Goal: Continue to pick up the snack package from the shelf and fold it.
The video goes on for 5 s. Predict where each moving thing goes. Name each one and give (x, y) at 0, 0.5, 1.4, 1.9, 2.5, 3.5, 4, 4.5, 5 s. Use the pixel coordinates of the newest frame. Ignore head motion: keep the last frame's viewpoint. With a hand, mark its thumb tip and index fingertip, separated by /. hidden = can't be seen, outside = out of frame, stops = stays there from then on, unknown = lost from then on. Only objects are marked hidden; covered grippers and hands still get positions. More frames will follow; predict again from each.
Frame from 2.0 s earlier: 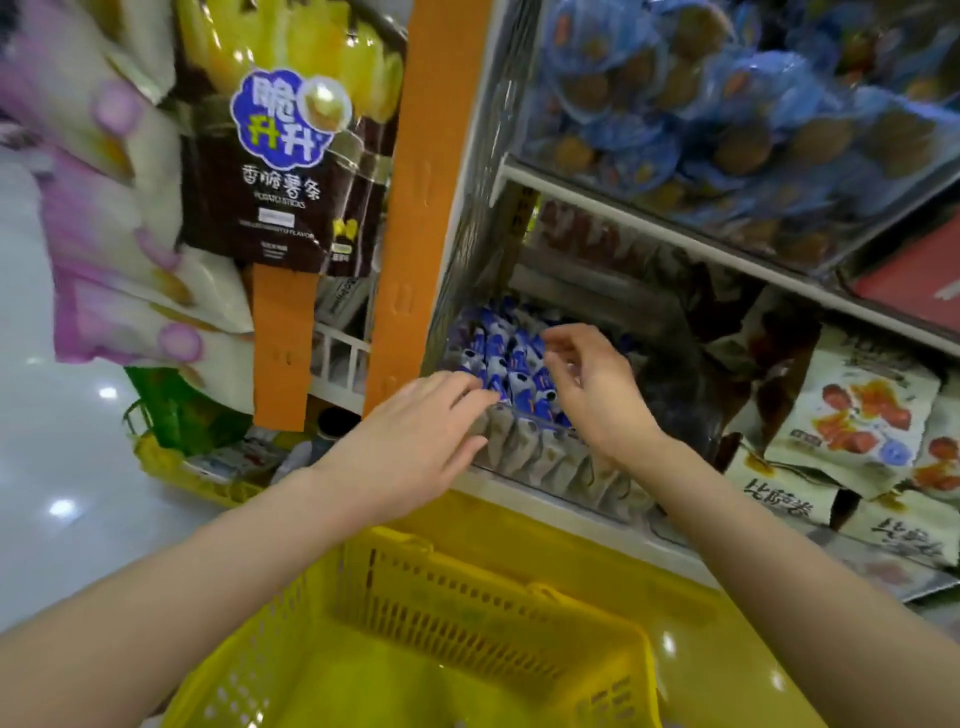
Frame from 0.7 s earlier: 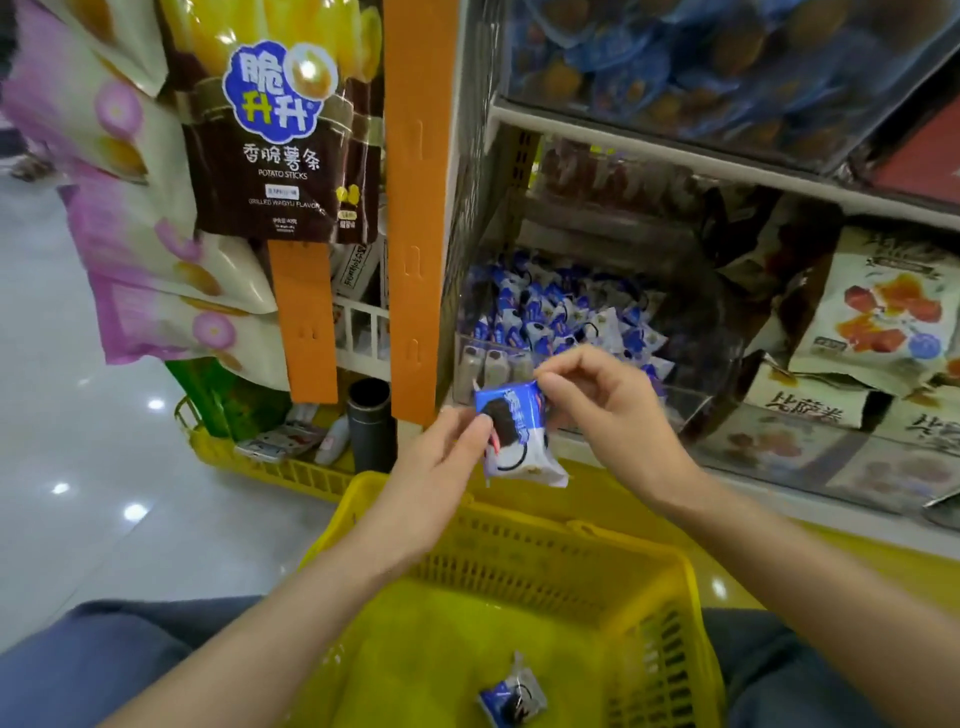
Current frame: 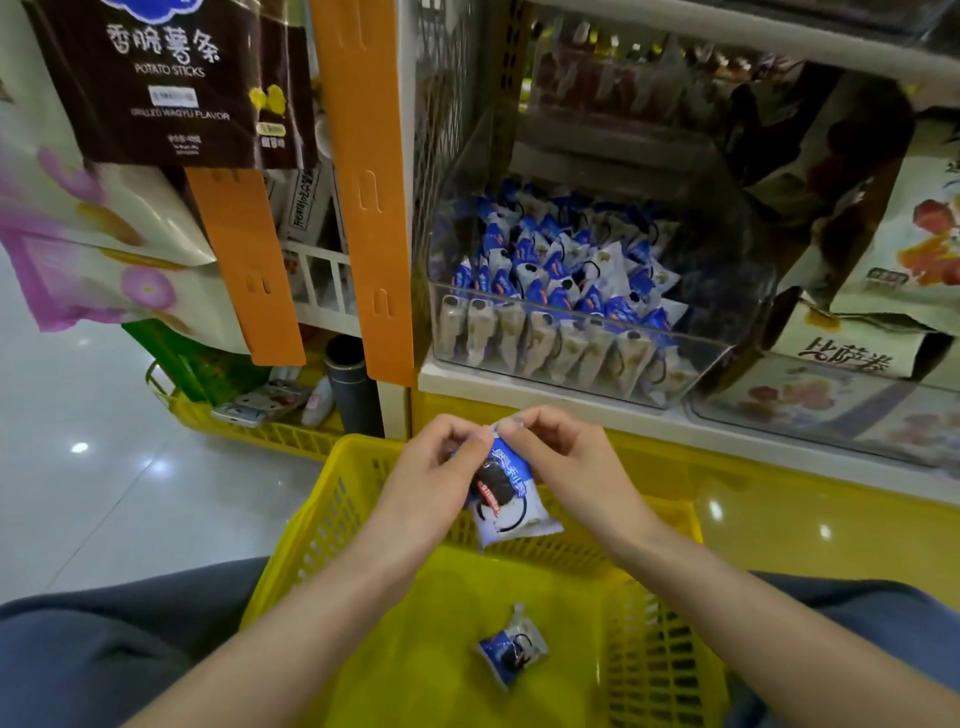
blue and white Oreo snack packet: (506, 491) (486, 498) (486, 423) (493, 487) (471, 410) (505, 432) (491, 452) (487, 427) (504, 479)
left hand: (487, 426)/(493, 448) (487, 431)/(487, 461) (465, 408)/(468, 422) (485, 417)/(489, 432) (443, 378)/(494, 401) (494, 441)/(503, 399) (467, 425)/(475, 413) (458, 432)/(488, 404) (489, 414)/(497, 434)
right hand: (497, 425)/(493, 435) (485, 448)/(487, 450) (485, 483)/(501, 405) (487, 436)/(495, 436) (490, 444)/(492, 437) (501, 427)/(515, 434) (468, 465)/(490, 423) (491, 424)/(499, 386) (502, 416)/(508, 431)

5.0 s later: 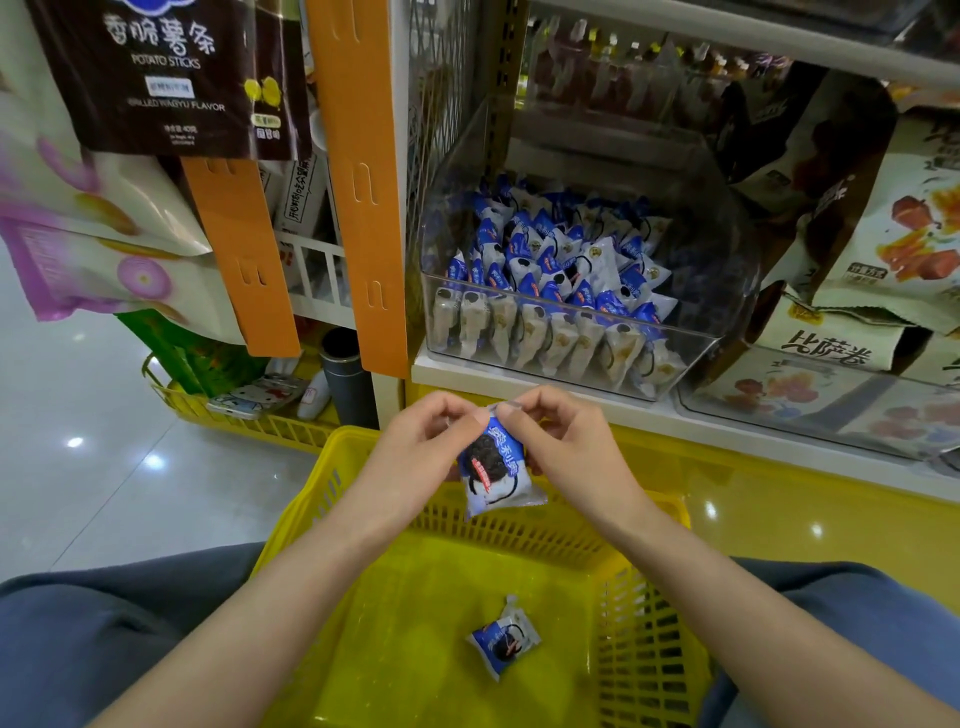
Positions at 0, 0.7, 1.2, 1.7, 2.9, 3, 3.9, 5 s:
blue and white Oreo snack packet: (495, 467) (504, 393) (392, 289) (378, 268) (459, 335) (483, 281) (477, 214) hidden
blue and white Oreo snack packet: hidden hidden hidden hidden (390, 352) (386, 350) (381, 312) (484, 466)
left hand: (481, 404)/(488, 424) (492, 394)/(490, 386) (379, 296)/(368, 281) (364, 277)/(352, 261) (410, 338)/(434, 323) (396, 336)/(406, 322) (392, 295)/(389, 290) (483, 393)/(487, 422)
right hand: (493, 406)/(499, 421) (509, 390)/(503, 378) (480, 212)/(487, 201) (480, 243)/(504, 251) (443, 327)/(441, 319) (469, 265)/(472, 271) (461, 236)/(488, 254) (485, 418)/(484, 413)

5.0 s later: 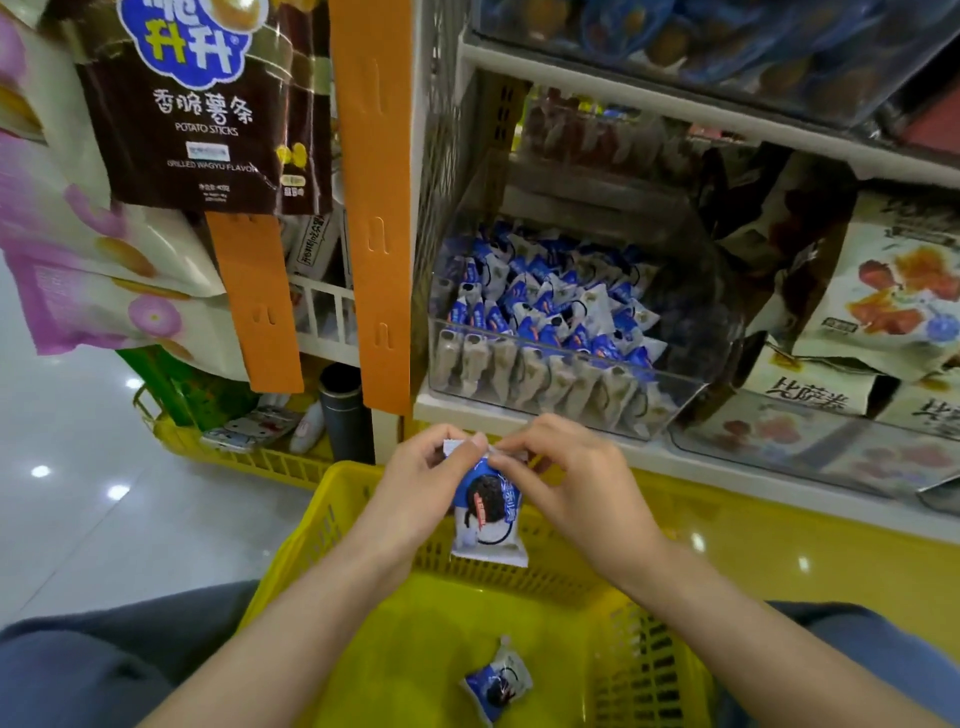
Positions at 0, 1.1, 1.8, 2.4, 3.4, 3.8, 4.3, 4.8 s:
blue and white Oreo snack packet: (487, 506) (484, 433) (506, 447) (507, 465) (497, 445) (491, 486) (458, 438) (469, 405)
left hand: (486, 432)/(491, 461) (465, 420)/(495, 419) (524, 459)/(513, 431) (494, 449)/(510, 422) (467, 430)/(499, 424) (477, 428)/(481, 455) (424, 404)/(445, 402) (472, 412)/(474, 390)
right hand: (489, 458)/(487, 452) (495, 447)/(503, 397) (508, 434)/(502, 431) (497, 438)/(499, 423) (477, 462)/(515, 394) (498, 435)/(507, 463) (472, 479)/(464, 466) (486, 454)/(485, 432)

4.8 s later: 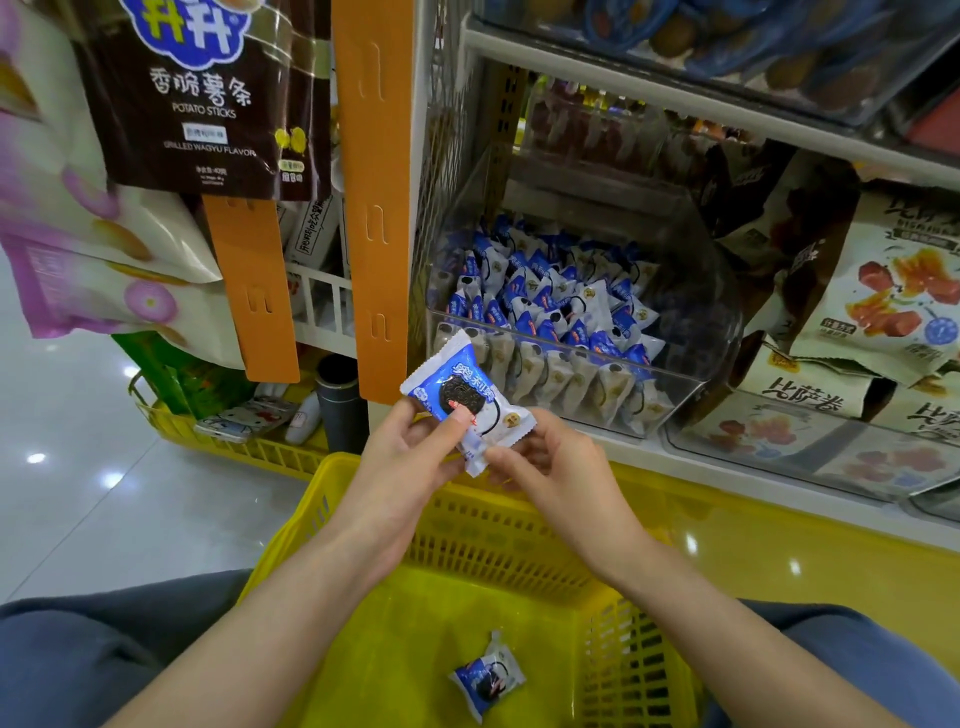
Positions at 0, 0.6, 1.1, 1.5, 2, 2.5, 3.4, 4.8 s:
blue and white Oreo snack packet: (466, 401) (415, 333) (403, 317) (443, 334) (414, 377) (534, 250) (492, 276) hidden
blue and white Oreo snack packet: hidden hidden (525, 247) (496, 292) (467, 373) (386, 368) (389, 347) (488, 477)
left hand: (469, 408)/(472, 387) (416, 346)/(418, 330) (393, 327)/(398, 307) (422, 352)/(438, 327) (446, 386)/(462, 356) (384, 348)/(397, 334) (382, 322)/(395, 313) (498, 439)/(502, 448)
right hand: (482, 450)/(482, 429) (499, 291)/(529, 306) (526, 236)/(540, 226) (479, 314)/(480, 300) (450, 369)/(432, 368) (531, 239)/(543, 245) (480, 278)/(500, 288) (502, 435)/(504, 443)

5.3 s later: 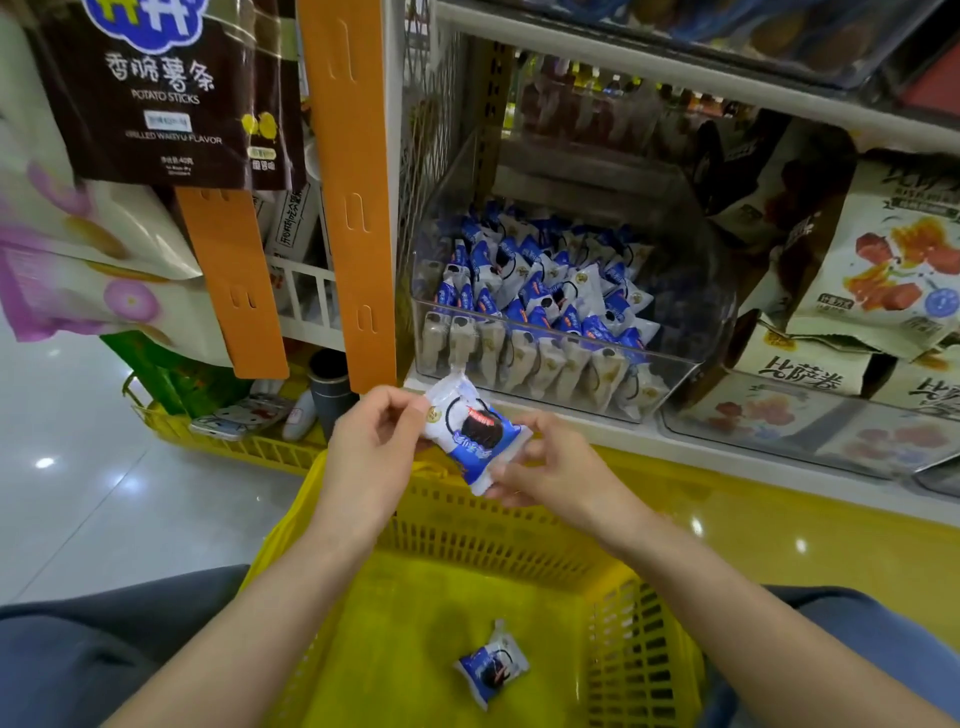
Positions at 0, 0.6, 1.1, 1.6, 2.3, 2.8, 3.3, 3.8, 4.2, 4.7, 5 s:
blue and white Oreo snack packet: (473, 431) (481, 500) (480, 409) (446, 421) (476, 429) (474, 455) (481, 446) (468, 430) (489, 423) (438, 355) (420, 333)
left hand: (421, 394)/(433, 409) (474, 428)/(480, 447) (453, 425)/(448, 424) (439, 407)/(454, 396) (476, 436)/(456, 381) (455, 432)/(466, 408) (456, 437)/(470, 406) (446, 412)/(470, 403) (493, 418)/(509, 408) (444, 364)/(442, 329) (426, 334)/(413, 299)
right hand: (487, 468)/(498, 429) (477, 443)/(477, 441) (519, 403)/(517, 402) (471, 462)/(464, 444) (484, 428)/(486, 418) (455, 459)/(470, 423) (468, 451)/(472, 414) (473, 429)/(471, 404) (489, 410)/(484, 404) (539, 235)/(532, 229) (525, 273)/(540, 288)

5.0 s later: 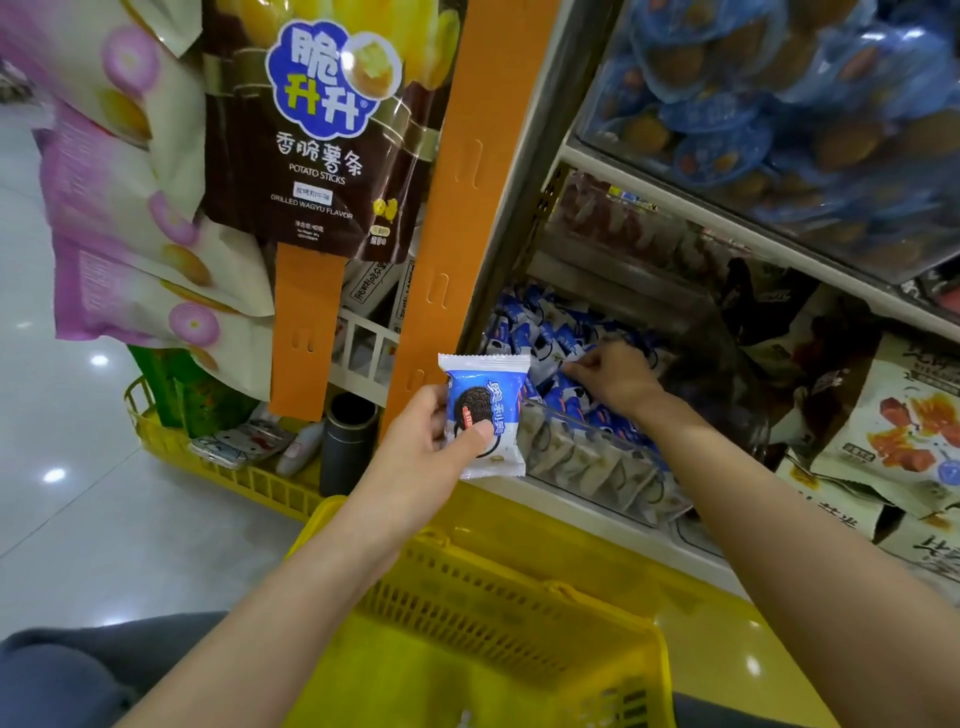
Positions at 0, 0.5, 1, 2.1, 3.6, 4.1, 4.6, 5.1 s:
blue and white Oreo snack packet: (485, 414) (481, 410) (490, 445) (579, 332) hidden hidden hidden hidden
blue and white Oreo snack packet: hidden (595, 342) (533, 456) (453, 405) (493, 446) (520, 547) (514, 567) (510, 496)
left hand: (491, 417)/(483, 381) (476, 397)/(484, 382) (484, 431)/(481, 423) (446, 388)/(435, 369) (484, 427)/(477, 405) (514, 479)/(516, 492) (511, 490)/(520, 518) (466, 463)/(481, 473)
right hand: (564, 362)/(574, 377) (623, 309)/(620, 314) (541, 405)/(539, 424) (574, 328)/(578, 341) (546, 352)/(535, 350) (537, 476)/(530, 511) (530, 508)/(534, 512) (536, 509)/(533, 521)

